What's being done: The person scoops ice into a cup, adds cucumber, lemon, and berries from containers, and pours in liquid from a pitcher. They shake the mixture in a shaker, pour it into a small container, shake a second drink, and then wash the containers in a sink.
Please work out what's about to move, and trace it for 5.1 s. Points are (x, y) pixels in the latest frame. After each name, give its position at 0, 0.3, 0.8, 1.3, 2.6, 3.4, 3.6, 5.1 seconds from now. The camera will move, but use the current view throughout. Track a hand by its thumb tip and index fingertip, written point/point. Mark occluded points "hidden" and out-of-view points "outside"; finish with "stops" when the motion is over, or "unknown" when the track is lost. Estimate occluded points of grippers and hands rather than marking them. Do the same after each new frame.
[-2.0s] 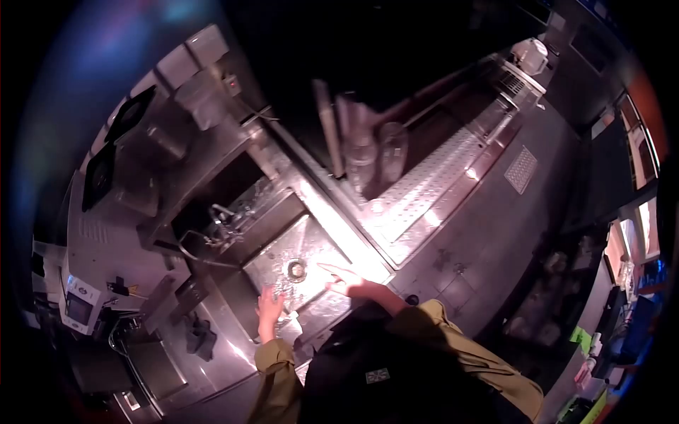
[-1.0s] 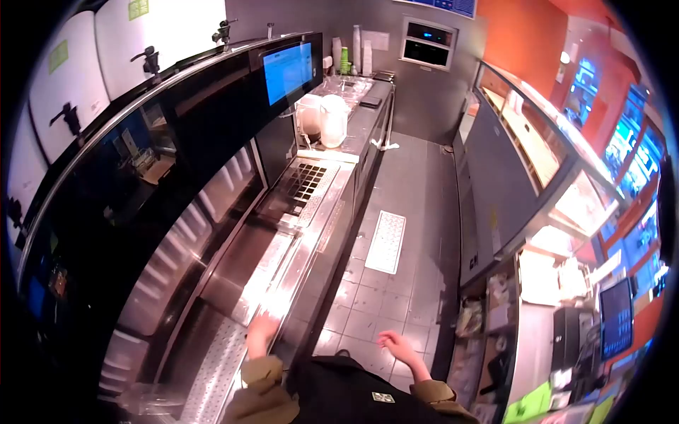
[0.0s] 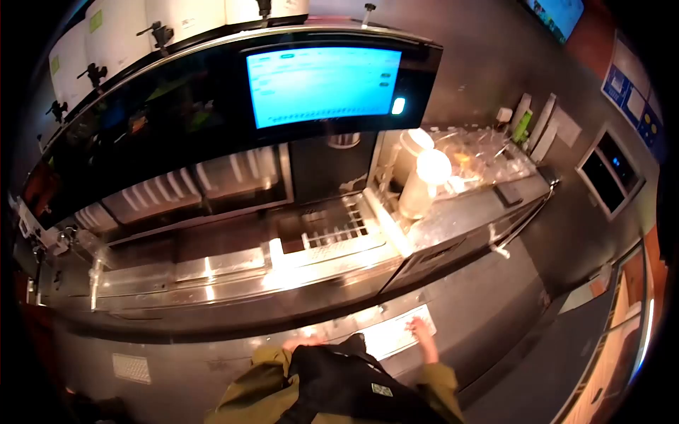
clear plastic shaker cup: hidden hidden hidden hidden (116, 248) (130, 253) stops
left hand: (322, 334)/(318, 326) (367, 328)/(366, 326) (337, 347)/(339, 348) (266, 411)/(270, 413) (119, 264)/(127, 254) (134, 272)/(144, 262) (137, 271)/(150, 262) (147, 334)/(149, 326)
right hand: (414, 321)/(408, 320) (417, 344)/(415, 347) (418, 336)/(418, 338) (333, 318)/(335, 324) (208, 258)/(211, 261) (201, 275)/(201, 280) (198, 275)/(197, 279) (240, 250)/(241, 251)

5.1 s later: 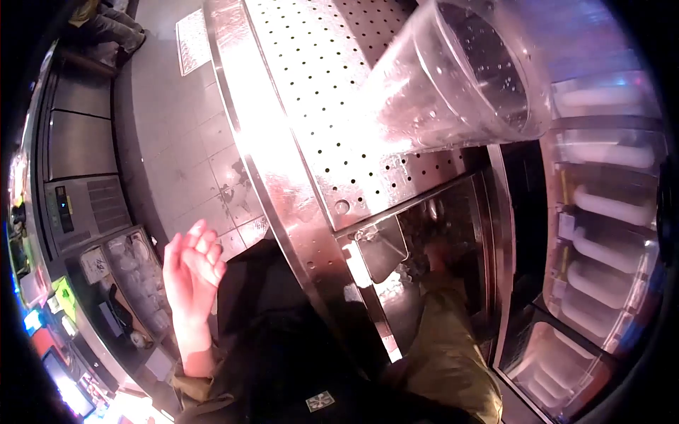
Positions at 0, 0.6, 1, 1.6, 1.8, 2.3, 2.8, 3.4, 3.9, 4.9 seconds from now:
clear plastic shaker cup: (451, 85) (451, 85) (451, 85) (478, 214) (487, 216) (423, 192) outside outside outside outside
metal ice scoop: (433, 212) (407, 230) (434, 267) (544, 347) (567, 363) (387, 249) hidden hidden hidden hidden
left hand: (178, 234)/(202, 221) (275, 151)/(296, 139) (397, 144)/(341, 36) (435, 272)/(557, 201) (447, 264)/(559, 169) (385, 303)/(407, 42) outside unknown
right hand: (434, 232)/(433, 235) (410, 258)/(408, 263) (417, 297)/(412, 297) (557, 407)/(542, 406) outside/(561, 415) (397, 271)/(398, 270) unknown

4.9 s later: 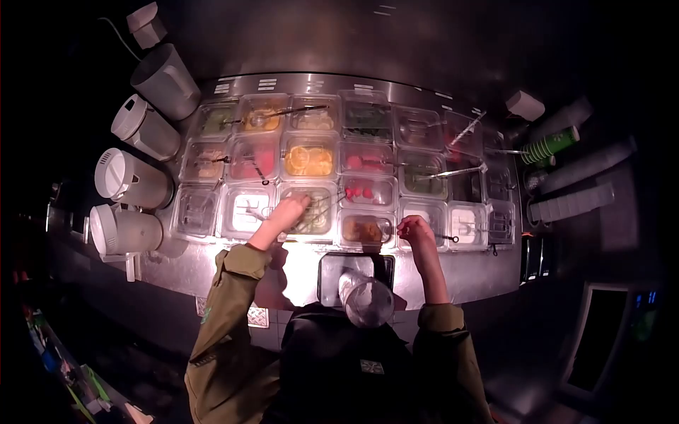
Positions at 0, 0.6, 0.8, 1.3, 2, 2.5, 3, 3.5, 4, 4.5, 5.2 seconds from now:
clear plastic container lid: (308, 210) (312, 154) (312, 149) (309, 149) (309, 149) (309, 149) (309, 149) (309, 149) (309, 149) (309, 149) (322, 170)
metal tongs: (331, 201) (320, 209) (318, 212) (308, 212) (308, 194) (310, 200) (314, 197) (392, 273) (421, 231) (369, 203) (411, 213)
left hand: (301, 211)/(304, 204) (310, 152)/(310, 144) (310, 138)/(309, 128) (296, 363)/(305, 374) (338, 392)/(337, 400) (342, 388)/(339, 394) (348, 388)/(343, 386) (339, 384)/(334, 372) (333, 386)/(332, 369) (283, 255)/(273, 249) (331, 180)/(332, 170)
right hand: (412, 222)/(404, 223) (338, 204)/(329, 188) (335, 207)/(329, 195) (329, 220)/(326, 208) (326, 190)/(326, 185) (330, 197)/(331, 190) (332, 193)/(331, 187) (426, 270)/(419, 259) (441, 261)/(435, 236) (389, 216)/(390, 231) (407, 237)/(413, 234)

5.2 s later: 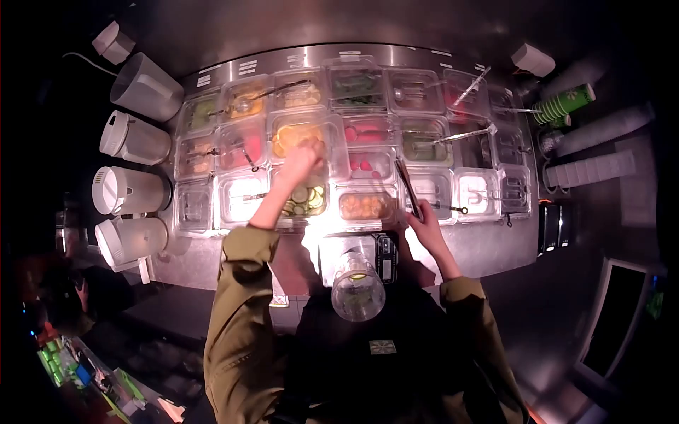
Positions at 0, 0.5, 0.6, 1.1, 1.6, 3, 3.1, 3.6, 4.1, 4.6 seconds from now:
clear plastic container lid: (309, 149) (302, 192) stops
metal tongs: (408, 188) (359, 157) (358, 157) (359, 148) (361, 198) (407, 213) (409, 271) (386, 182) (363, 168) (427, 187)
left hand: (318, 159)/(318, 148) (300, 197)/(301, 190) (301, 199)/(302, 190) (301, 249)/(297, 239) (278, 281)/(274, 272) (297, 287)/(292, 278) (299, 287)/(294, 278) (310, 286)/(308, 276) (304, 269)/(304, 262) (366, 199)/(373, 184)
right hand: (406, 213)/(413, 210) (382, 168)/(380, 159) (379, 169)/(377, 157) (380, 166)/(378, 152) (384, 203)/(380, 190) (442, 227)/(437, 218) (447, 283)/(438, 263) (400, 195)/(410, 186) (375, 182)/(387, 176) (423, 209)/(429, 212)

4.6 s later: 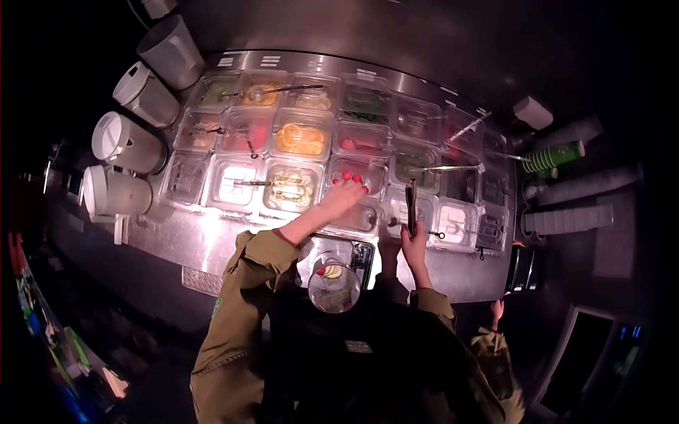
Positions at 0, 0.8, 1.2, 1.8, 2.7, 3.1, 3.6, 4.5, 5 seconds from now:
clear plastic shaker cup: (333, 284) (336, 285) (178, 268) (116, 226) (110, 229) (110, 229) (110, 229) (115, 216) (113, 212)
metal tongs: (412, 207) (321, 208) (297, 191) hidden hidden hidden hidden hidden hidden
translucent white muddler: (120, 229) (120, 229) (120, 229) (120, 229) (59, 249) (26, 260) (62, 221) (91, 221) (89, 219)
left hand: (353, 207)/(363, 195) (345, 301)/(320, 252) (212, 270)/(177, 259) (137, 244)/(115, 224) (61, 247)/(51, 244) unknown
right hand: (404, 226)/(409, 230) (332, 227)/(339, 206) (313, 213)/(316, 194) (203, 253)/(203, 240) (101, 221)/(99, 220) unknown

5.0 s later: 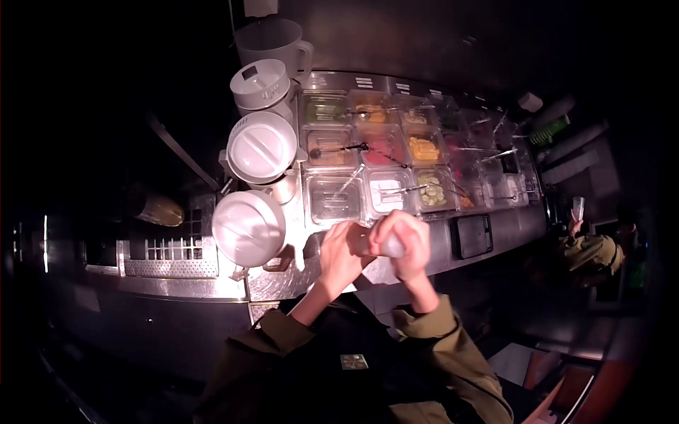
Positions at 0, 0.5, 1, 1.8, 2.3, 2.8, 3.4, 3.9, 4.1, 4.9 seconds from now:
clear plastic shaker cup: (321, 246) (312, 263) (310, 256) hidden hidden (323, 245) (315, 245) (312, 245) (310, 243) (313, 249)
translucent white muddler: (384, 245) (406, 252) (375, 249) (389, 252) (424, 256) (408, 252) (390, 255) (398, 251) (386, 240) (381, 250)
left hand: (377, 251)/(366, 237) (367, 256)/(362, 241) (366, 250)/(358, 241) (393, 245)/(379, 230) (386, 252)/(375, 235) (368, 259)/(366, 238) (368, 251)/(370, 236) (373, 257)/(367, 239) (370, 252)/(362, 237) (374, 247)/(368, 232)
right hand: (399, 222)/(381, 241) (453, 230)/(430, 239) (387, 229)/(371, 249) (407, 231)/(397, 244) (447, 239)/(435, 256) (437, 220)/(405, 237) (392, 245)/(386, 248) (424, 240)/(406, 252) (402, 237)/(385, 246) (397, 236)/(376, 250)

